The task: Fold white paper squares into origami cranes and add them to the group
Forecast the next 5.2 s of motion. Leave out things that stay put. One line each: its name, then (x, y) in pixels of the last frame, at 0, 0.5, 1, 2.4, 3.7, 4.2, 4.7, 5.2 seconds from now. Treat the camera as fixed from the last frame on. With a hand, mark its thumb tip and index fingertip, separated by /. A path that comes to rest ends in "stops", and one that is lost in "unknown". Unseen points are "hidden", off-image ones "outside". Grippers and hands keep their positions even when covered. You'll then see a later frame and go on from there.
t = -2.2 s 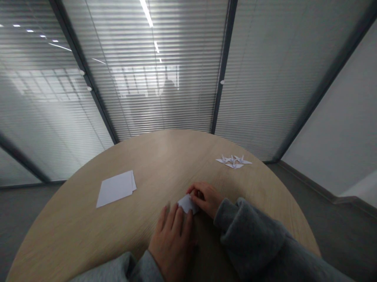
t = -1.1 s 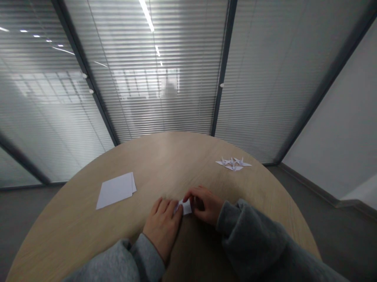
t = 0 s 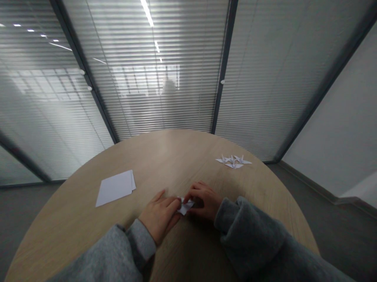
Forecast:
left hand: (177, 214)/(181, 209) (177, 207)/(179, 210) (176, 206)/(176, 211) (177, 204)/(176, 209) (174, 207)/(184, 206) stops
right hand: (186, 213)/(183, 204) (185, 208)/(185, 205) (190, 204)/(189, 204) (186, 202)/(189, 202) (188, 203)/(190, 202) (193, 203)/(194, 203) (192, 198)/(194, 198) (194, 204)/(194, 203)

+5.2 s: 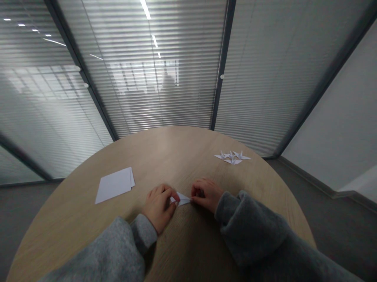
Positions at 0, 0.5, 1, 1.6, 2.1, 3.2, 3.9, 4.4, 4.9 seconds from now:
partly folded white origami paper: (183, 199) (180, 198) (179, 198) (182, 199) (180, 199) (182, 195) (182, 193) (179, 193) (179, 191)
left hand: (173, 203)/(179, 201) (173, 203)/(178, 201) (173, 203)/(178, 201) (174, 202)/(179, 201) (166, 202)/(175, 198) (171, 203)/(178, 203) (173, 197)/(177, 194) (172, 192)/(174, 191) (173, 191)/(173, 186)
right hand: (192, 200)/(193, 198) (184, 202)/(185, 201) (183, 202)/(184, 201) (191, 200)/(192, 200) (189, 195)/(189, 193) (188, 201)/(180, 187) (185, 197)/(180, 189) (179, 196)/(188, 192) (182, 190)/(186, 185)

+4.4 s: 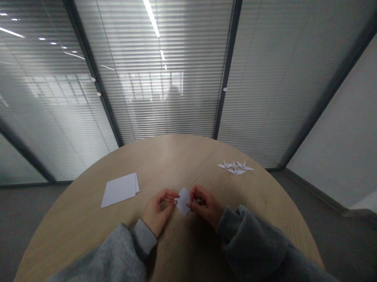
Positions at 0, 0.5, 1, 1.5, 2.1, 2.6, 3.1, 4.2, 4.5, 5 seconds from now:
left hand: (176, 200)/(179, 199) (178, 199)/(178, 194) (180, 201)/(179, 190) (180, 202)/(179, 189) (179, 199)/(179, 188) (178, 198)/(179, 188) (179, 199)/(180, 190) (176, 205)/(181, 199) stops
right hand: (184, 204)/(192, 201) (187, 199)/(190, 194) (184, 207)/(186, 192) (185, 206)/(187, 191) (189, 198)/(188, 191) (190, 196)/(189, 191) (190, 202)/(189, 192) (190, 204)/(190, 198) (193, 203)/(189, 200) (191, 204)/(186, 201)

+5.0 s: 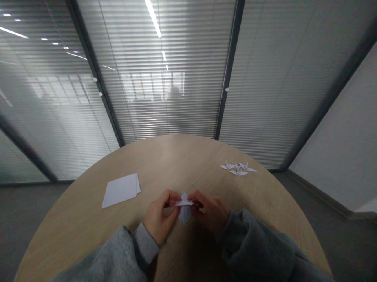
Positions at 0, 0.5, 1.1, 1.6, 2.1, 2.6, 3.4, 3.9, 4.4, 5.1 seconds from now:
partly folded white origami paper: (185, 207) (185, 208) (188, 204) (190, 203) (191, 203) (193, 210) (194, 212) (194, 214) stops
left hand: (177, 206)/(180, 203) (178, 208)/(181, 197) (181, 196)/(184, 196) (186, 197)/(190, 205) (188, 203)/(193, 214) (193, 209)/(199, 218) (192, 209)/(197, 212) (191, 207)/(196, 218) (193, 212)/(193, 224) (192, 208)/(197, 217)
right hand: (193, 206)/(188, 203) (191, 207)/(189, 203) (190, 197)/(194, 199) (192, 197)/(196, 202) (192, 197)/(197, 202) (192, 200)/(189, 199) (197, 198)/(186, 200) (194, 200)/(183, 201) (196, 194)/(184, 200) (192, 213)/(186, 203)

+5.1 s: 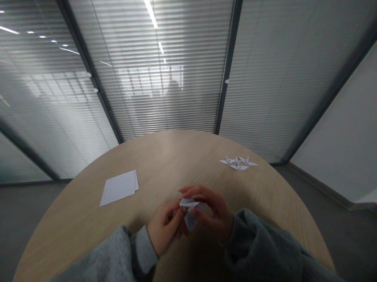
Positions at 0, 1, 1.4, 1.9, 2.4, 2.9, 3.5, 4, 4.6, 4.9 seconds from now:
partly folded white origami paper: (190, 212) (194, 215) (194, 219) (193, 217) (193, 216) (193, 212) (183, 205) (180, 201) (181, 203) (183, 203)
left hand: (190, 205)/(196, 213) (189, 207)/(189, 230) (190, 207)/(190, 234) (190, 208)/(188, 229) (190, 208)/(187, 227) (190, 206)/(190, 229) (185, 196)/(190, 204) (183, 196)/(186, 206) (185, 200)/(186, 211) (182, 196)/(189, 212)
right hand: (189, 210)/(184, 199) (193, 195)/(185, 199) (193, 193)/(188, 198) (186, 201)/(186, 199) (193, 191)/(187, 199) (195, 190)/(184, 191) (190, 194)/(185, 191) (186, 201)/(185, 197) (185, 204)/(188, 199) (186, 202)/(191, 200)

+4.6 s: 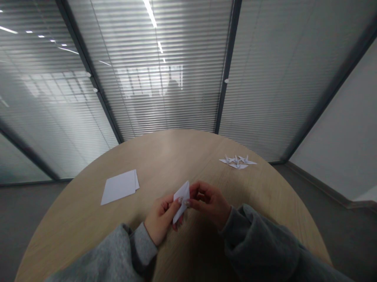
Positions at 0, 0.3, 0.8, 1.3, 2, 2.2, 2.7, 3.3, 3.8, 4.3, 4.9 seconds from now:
partly folded white origami paper: (181, 201) (183, 201) (183, 195) (182, 194) (184, 195) (184, 195) (185, 193) (180, 206) (184, 201) (184, 202) (186, 208)
left hand: (185, 198)/(186, 209) (182, 194)/(189, 210) (190, 203)/(191, 212) (188, 202)/(190, 213) (192, 205)/(193, 210) (192, 205)/(193, 210) (189, 202)/(191, 210) (182, 200)/(181, 196) (181, 194)/(180, 198) (175, 189)/(179, 199) (180, 195)/(179, 203)
right hand: (185, 202)/(189, 197) (186, 200)/(191, 198) (188, 195)/(192, 192) (186, 195)/(192, 200) (187, 193)/(193, 197) (187, 195)/(193, 197) (187, 195)/(192, 199) (182, 203)/(189, 207) (185, 196)/(188, 199) (184, 195)/(190, 199) (183, 200)/(190, 203)

